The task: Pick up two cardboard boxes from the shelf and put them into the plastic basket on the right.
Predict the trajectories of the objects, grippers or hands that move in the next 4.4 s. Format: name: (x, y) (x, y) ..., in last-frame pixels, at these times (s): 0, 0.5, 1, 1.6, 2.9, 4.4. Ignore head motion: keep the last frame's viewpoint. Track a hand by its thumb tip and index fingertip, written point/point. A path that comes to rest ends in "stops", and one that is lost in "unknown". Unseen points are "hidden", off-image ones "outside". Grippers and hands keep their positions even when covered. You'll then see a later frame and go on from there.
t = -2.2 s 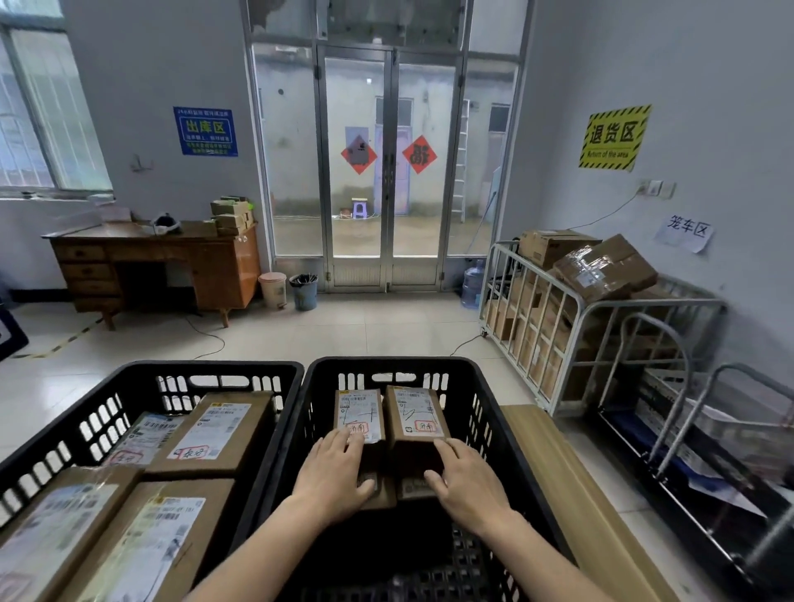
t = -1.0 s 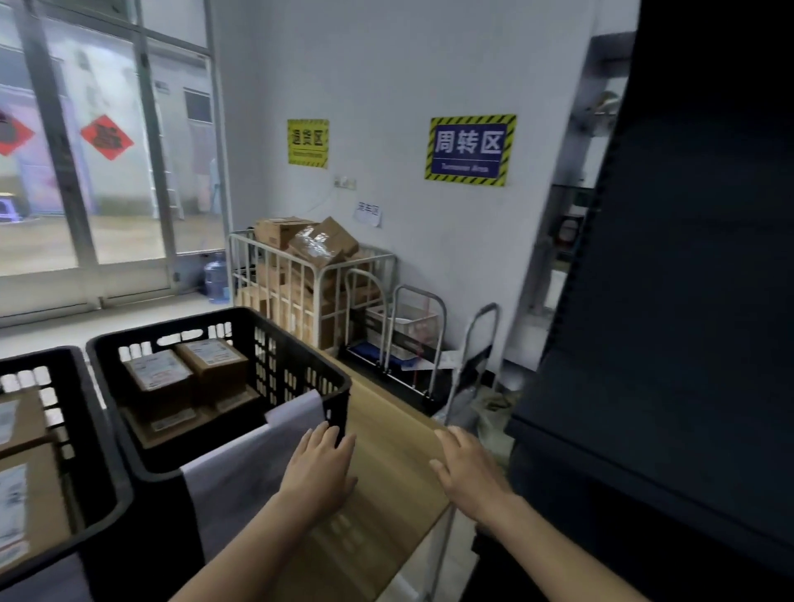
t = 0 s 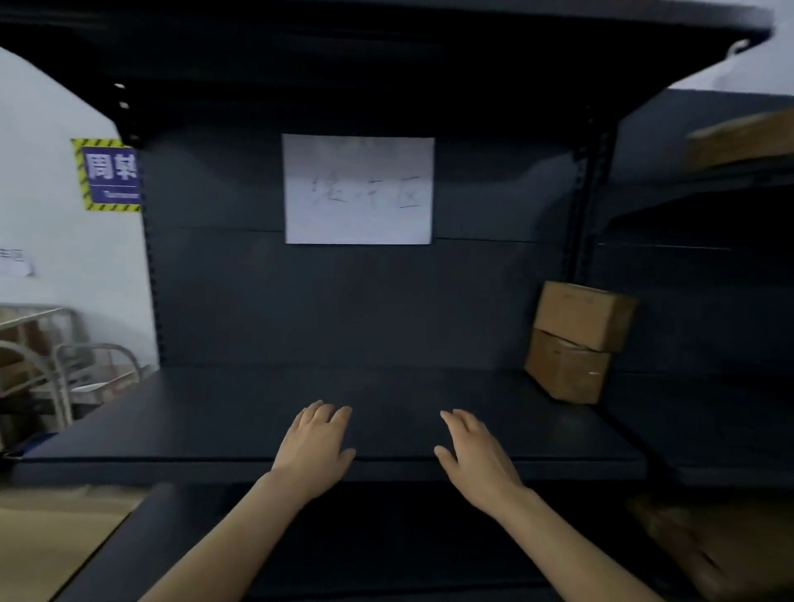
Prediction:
small cardboard box with short label: (583, 315) (583, 315) (583, 315) (595, 312) (476, 324) (462, 351)
small cardboard box with long barcode label: (566, 367) (566, 367) (566, 367) (566, 367) (566, 367) (532, 350)
left hand: (356, 436)/(351, 391) (474, 423)/(469, 385) (514, 393)/(509, 362) (580, 333)/(566, 317) (466, 342)/(455, 338) (462, 376)/(435, 363)
right hand: (436, 440)/(442, 401) (572, 443)/(577, 413) (612, 410)/(621, 386) (626, 326)/(637, 317) (485, 357)/(488, 340) (528, 364)/(560, 332)

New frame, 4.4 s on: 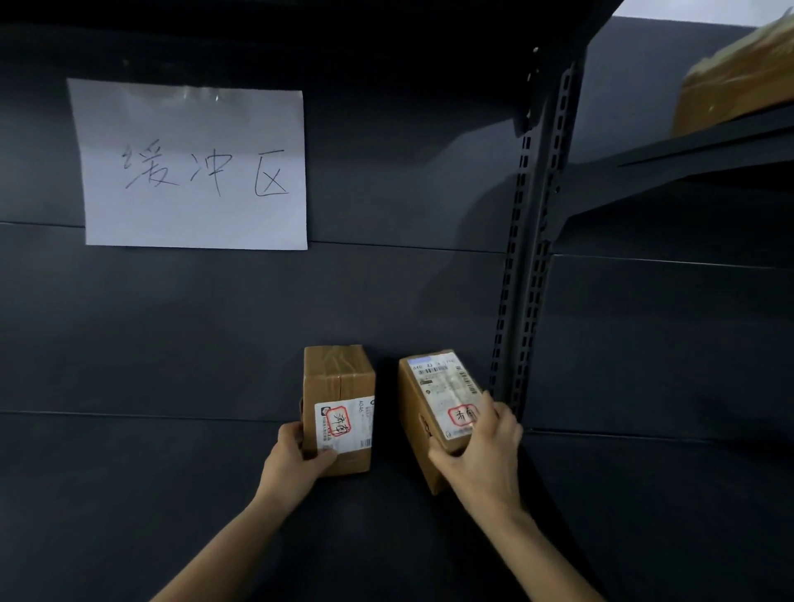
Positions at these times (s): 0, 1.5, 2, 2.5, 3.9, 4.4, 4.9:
small cardboard box with short label: (339, 411) (327, 410) (322, 416) (330, 418) hidden hidden hidden
small cardboard box with long barcode label: (442, 413) (395, 409) (395, 414) (410, 414) outside hidden hidden
left hand: (334, 450)/(305, 424) (325, 462)/(306, 417) (320, 465)/(302, 417) (330, 470)/(298, 418) unknown
right hand: (428, 438)/(485, 386) (381, 460)/(409, 417) (383, 464)/(399, 428) (396, 471)/(416, 427) unknown

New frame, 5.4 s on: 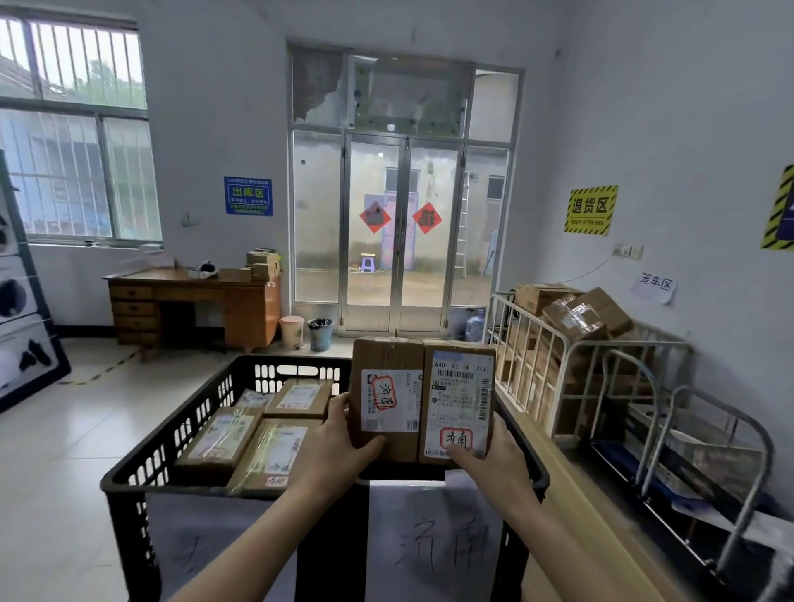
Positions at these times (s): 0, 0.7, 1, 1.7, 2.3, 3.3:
small cardboard box with short label: (387, 400) (392, 386) (394, 405) (411, 475) (395, 490) (396, 483)
small cardboard box with long barcode label: (458, 405) (447, 387) (444, 403) (451, 481) (435, 489) (433, 481)
left hand: (386, 436)/(357, 390) (393, 413)/(374, 375) (396, 429)/(378, 396) (410, 488)/(377, 460) (395, 504)/(365, 488) (401, 499)/(396, 462)
right hand: (448, 448)/(466, 414) (437, 414)/(454, 392) (438, 428)/(449, 411) (455, 498)/(456, 498) (446, 510)/(440, 509) (429, 501)/(425, 462)

